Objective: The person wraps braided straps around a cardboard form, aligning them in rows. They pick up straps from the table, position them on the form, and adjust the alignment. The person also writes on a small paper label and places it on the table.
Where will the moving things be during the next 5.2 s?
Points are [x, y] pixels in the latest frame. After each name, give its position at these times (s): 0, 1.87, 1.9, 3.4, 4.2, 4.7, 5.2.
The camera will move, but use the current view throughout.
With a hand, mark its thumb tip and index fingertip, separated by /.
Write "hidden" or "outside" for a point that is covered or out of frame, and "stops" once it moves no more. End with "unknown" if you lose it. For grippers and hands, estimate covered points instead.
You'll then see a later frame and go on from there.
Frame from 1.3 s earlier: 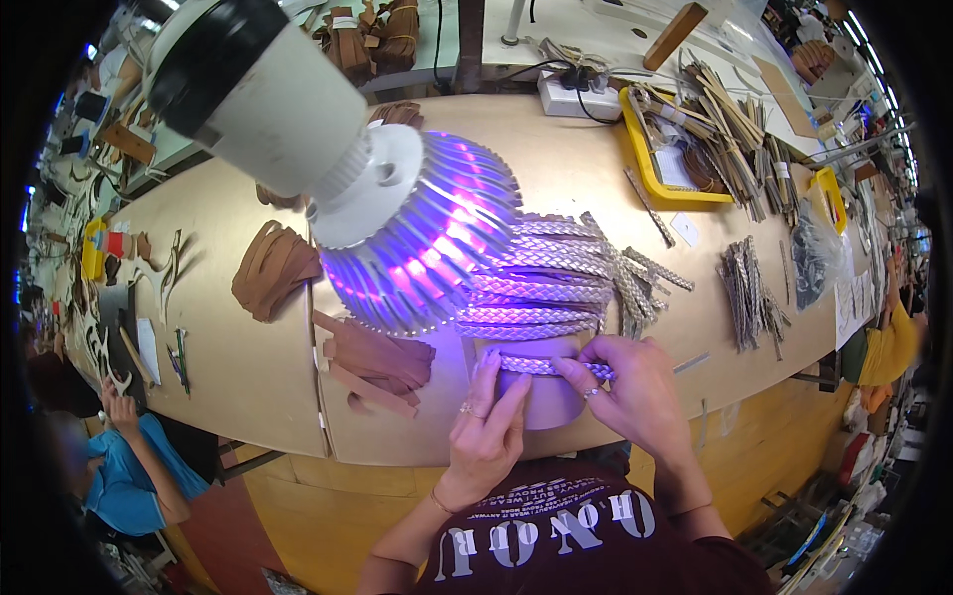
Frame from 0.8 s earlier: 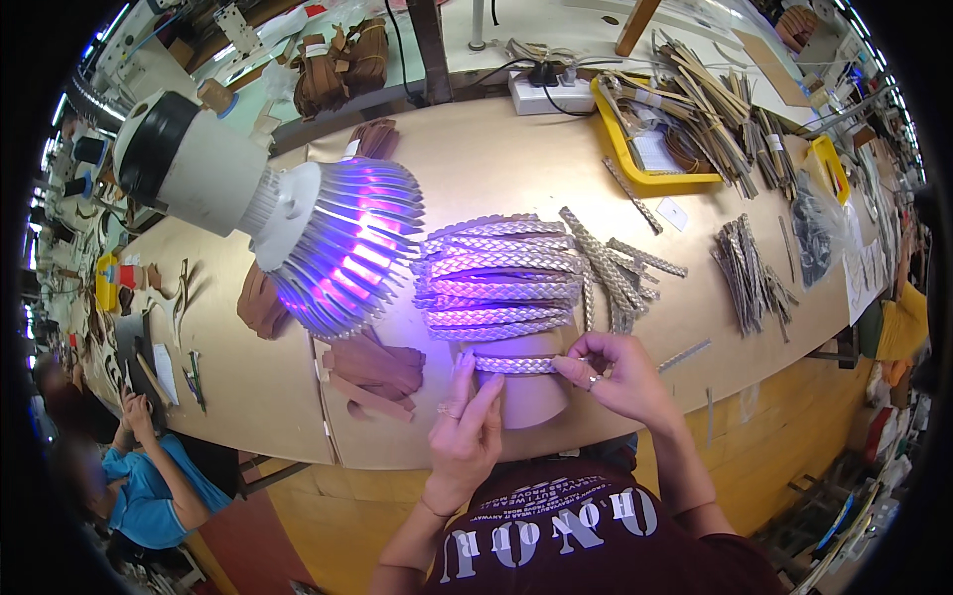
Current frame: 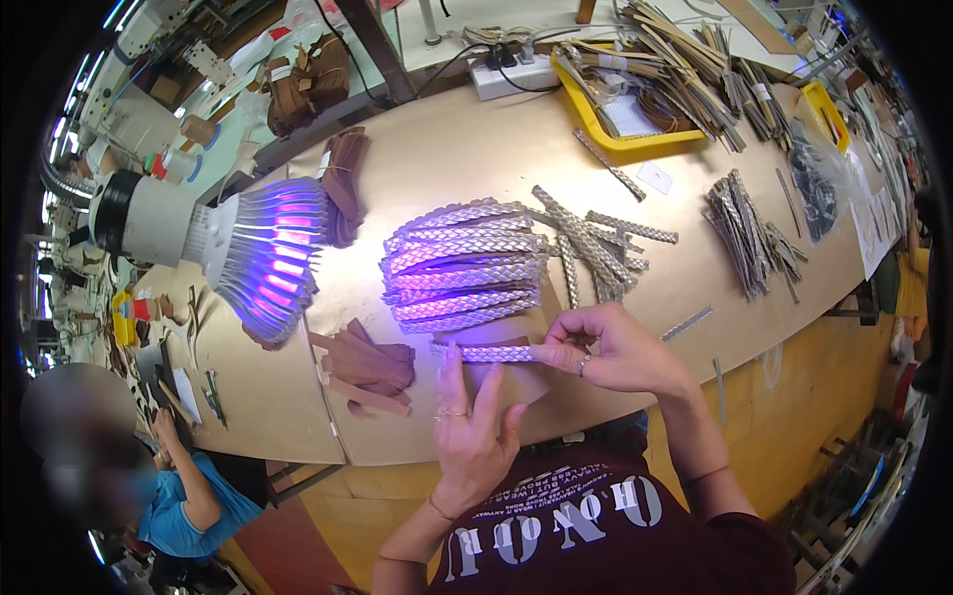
single braided strap: [497, 354] [483, 377] [487, 377] [504, 386] [438, 269] hidden hidden
left hand: [520, 402]/[494, 362] [460, 397]/[459, 354] [462, 394]/[464, 353] [492, 404]/[483, 369] [420, 280]/[371, 262] [506, 319]/[462, 272] [510, 281]/[455, 230]
right hand: [533, 353]/[547, 357] [553, 398]/[550, 397] [552, 404]/[549, 399] [535, 368]/[542, 356] [489, 273]/[487, 250] [457, 275]/[452, 208] [477, 283]/[466, 215]

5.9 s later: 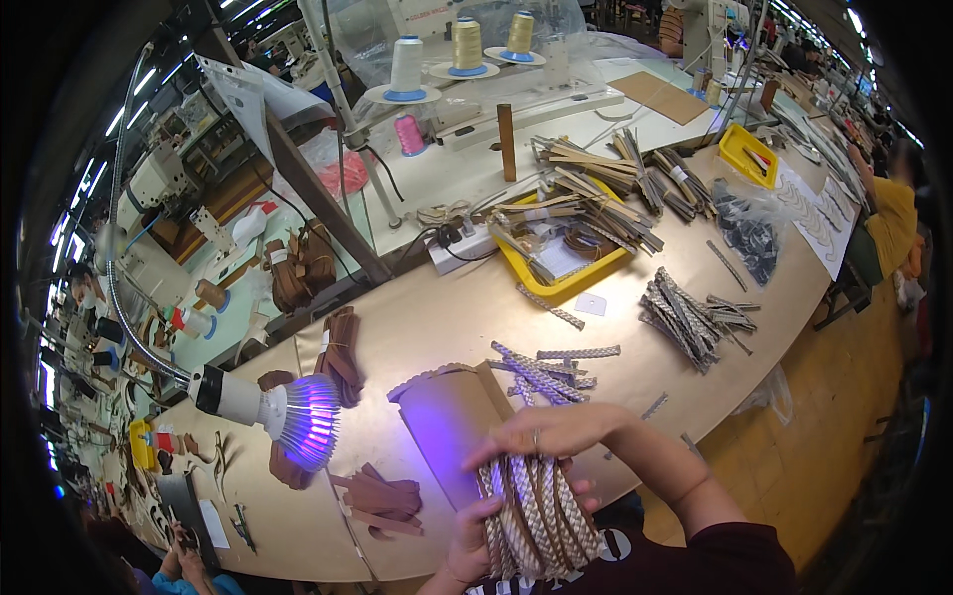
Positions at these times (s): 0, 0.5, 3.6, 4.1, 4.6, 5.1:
bundle of brown-backed braided straps: [536, 516] [565, 527] hidden hidden hidden [512, 451]
left hand: [496, 498]/[568, 469] [514, 521]/[591, 496] unknown
right hand: [488, 439]/[461, 449] [541, 472]/[508, 474] [730, 189]/[736, 197] [733, 190]/[736, 192] [719, 150]/[714, 150] [573, 386]/[529, 368]

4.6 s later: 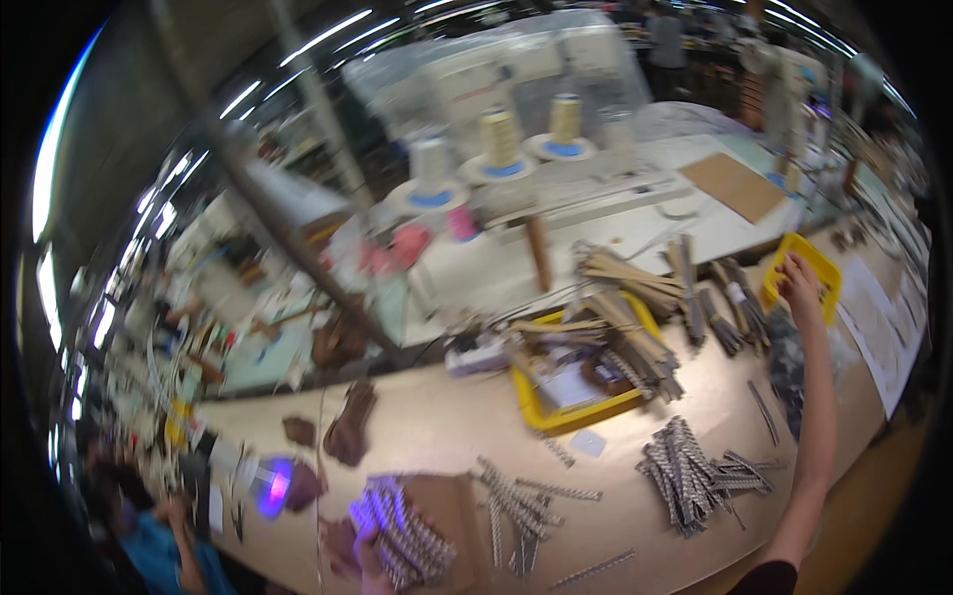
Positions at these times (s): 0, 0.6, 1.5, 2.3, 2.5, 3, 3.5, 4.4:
bundle of brown-backed braided straps: hidden [436, 562] outside outside outside outside outside [459, 552]
thin rubber band: hidden [486, 512] outside outside outside outside outside [453, 552]
right hand: [787, 259]/[783, 258] [485, 541]/[478, 502] [444, 591]/[433, 590] outside/[465, 558] outside/[496, 558] outside/[476, 558] [517, 589]/[520, 548] [470, 572]/[472, 534]

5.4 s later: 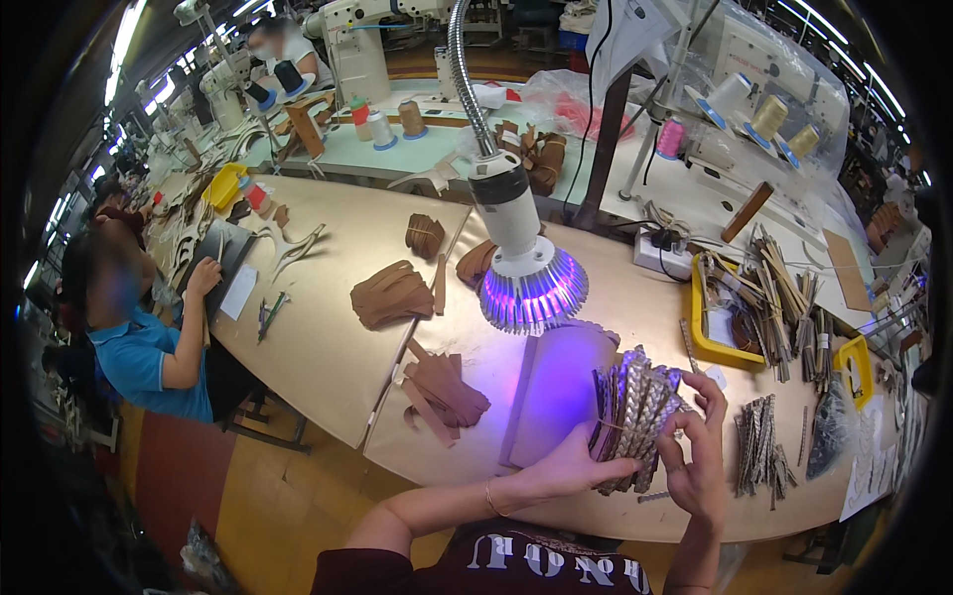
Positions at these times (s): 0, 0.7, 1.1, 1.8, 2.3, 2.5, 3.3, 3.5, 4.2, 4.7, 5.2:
bundle of brown-backed braided straps: [633, 416] [582, 391] [337, 325] [451, 365] [630, 408] [644, 405] [649, 402] [647, 408] [627, 402] [620, 401] [632, 410]
left hand: [640, 462]/[640, 426] [575, 427]/[583, 382] [340, 326]/[349, 325] [420, 380]/[448, 355] [578, 435]/[579, 403] [581, 425]/[581, 407] [604, 409]/[608, 393] [611, 428]/[602, 380] [615, 372]/[645, 376] [631, 450]/[638, 417] [626, 463]/[631, 432]
right hand: [656, 438]/[665, 432] [678, 432]/[684, 407] [697, 437]/[699, 425] [600, 424]/[610, 370] [603, 428]/[657, 366] [608, 428]/[673, 371] [624, 425]/[681, 369] [624, 430]/[676, 370] [580, 523]/[630, 444] [634, 450]/[655, 434] [631, 452]/[645, 441]

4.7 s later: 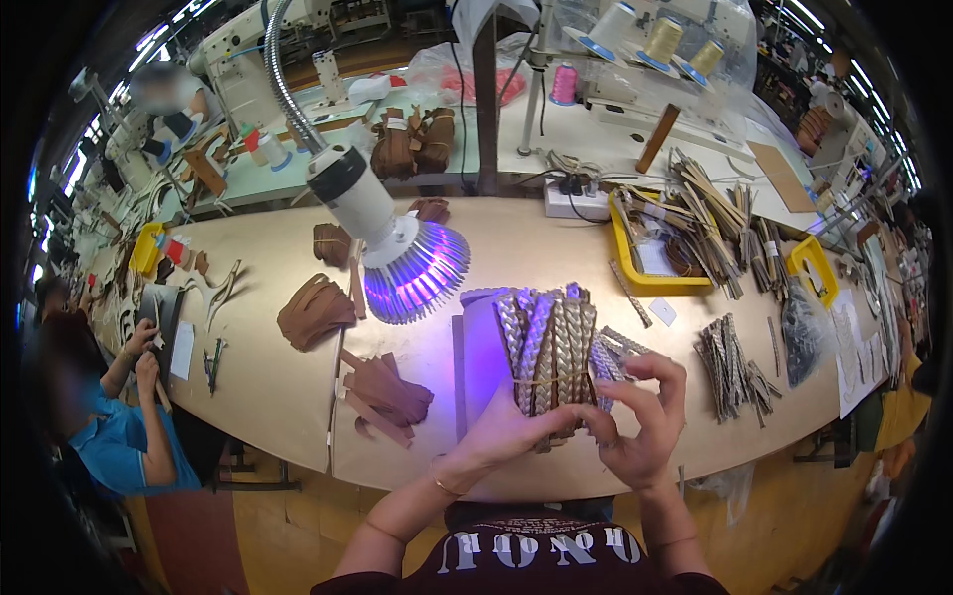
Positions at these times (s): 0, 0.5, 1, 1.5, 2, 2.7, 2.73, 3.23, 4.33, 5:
bundle of brown-backed braided straps: [548, 364] [563, 371] [562, 393] [547, 378] [318, 397] [260, 382] stops
thin rubber band: [546, 381] [554, 400] [556, 423] hidden hidden hidden hidden hidden hidden hidden
left hand: [581, 410]/[580, 374] [582, 423]/[580, 390] [572, 450]/[585, 405] [583, 434]/[571, 379] [320, 404]/[319, 388] [251, 381]/[217, 371] [253, 379]/[220, 366] [528, 435]/[531, 427] [523, 428]/[522, 429] [529, 433]/[525, 432]
right hand: [581, 411]/[598, 389] [582, 413]/[591, 399] [668, 423]/[684, 396] [551, 435]/[563, 428] [652, 379]/[658, 375] [687, 397]/[697, 388] [685, 399]/[695, 391] [670, 452]/[686, 442] [672, 341]/[690, 330] [772, 383]/[782, 370]

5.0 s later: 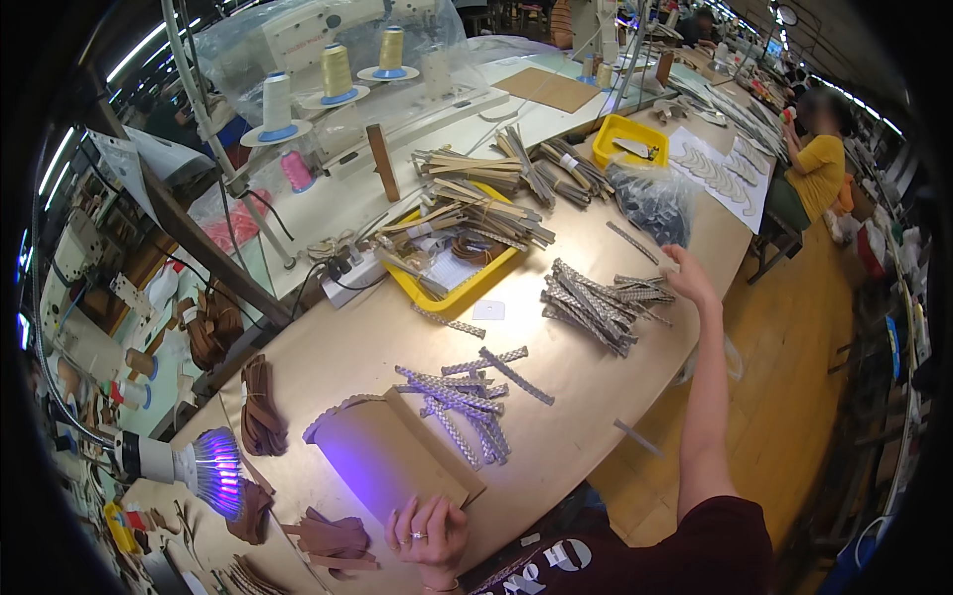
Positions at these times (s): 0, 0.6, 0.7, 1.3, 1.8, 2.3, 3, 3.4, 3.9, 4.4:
bundle of brown-backed braided straps: [256, 579] [256, 579] [256, 579] [256, 579] [256, 579] [256, 579] [310, 583] [543, 451] [542, 456] [534, 462]
small white paper label: [488, 309] [488, 309] [488, 309] [488, 309] [488, 309] [488, 309] [489, 310] [526, 336] [552, 442] [542, 464]
loose gray braided strap: [633, 242] [641, 278] hidden hidden hidden hidden hidden hidden hidden hidden
small bunch of braided straps: [643, 295] [643, 295] [646, 292] [663, 293] hidden hidden hidden hidden hidden hidden
large bunch of braided straps: [588, 306] [588, 306] [588, 306] [588, 306] [586, 311] [565, 323] [586, 309] stops
left hand: [446, 503]/[442, 503] [444, 505]/[442, 507] [444, 506]/[442, 507] [447, 505]/[445, 505] [462, 508]/[457, 507] [277, 558]/[253, 579] outside/[296, 569] [565, 475]/[519, 427] [527, 476]/[533, 457] [519, 469]/[521, 457]
right hand: [659, 271]/[661, 251] [662, 293]/[662, 268] [660, 307]/[656, 265] [681, 304]/[686, 294] [608, 315]/[597, 259] [575, 323]/[570, 297] [491, 317]/[504, 294] [534, 341]/[528, 328] [552, 433]/[551, 423] [542, 445]/[541, 436]

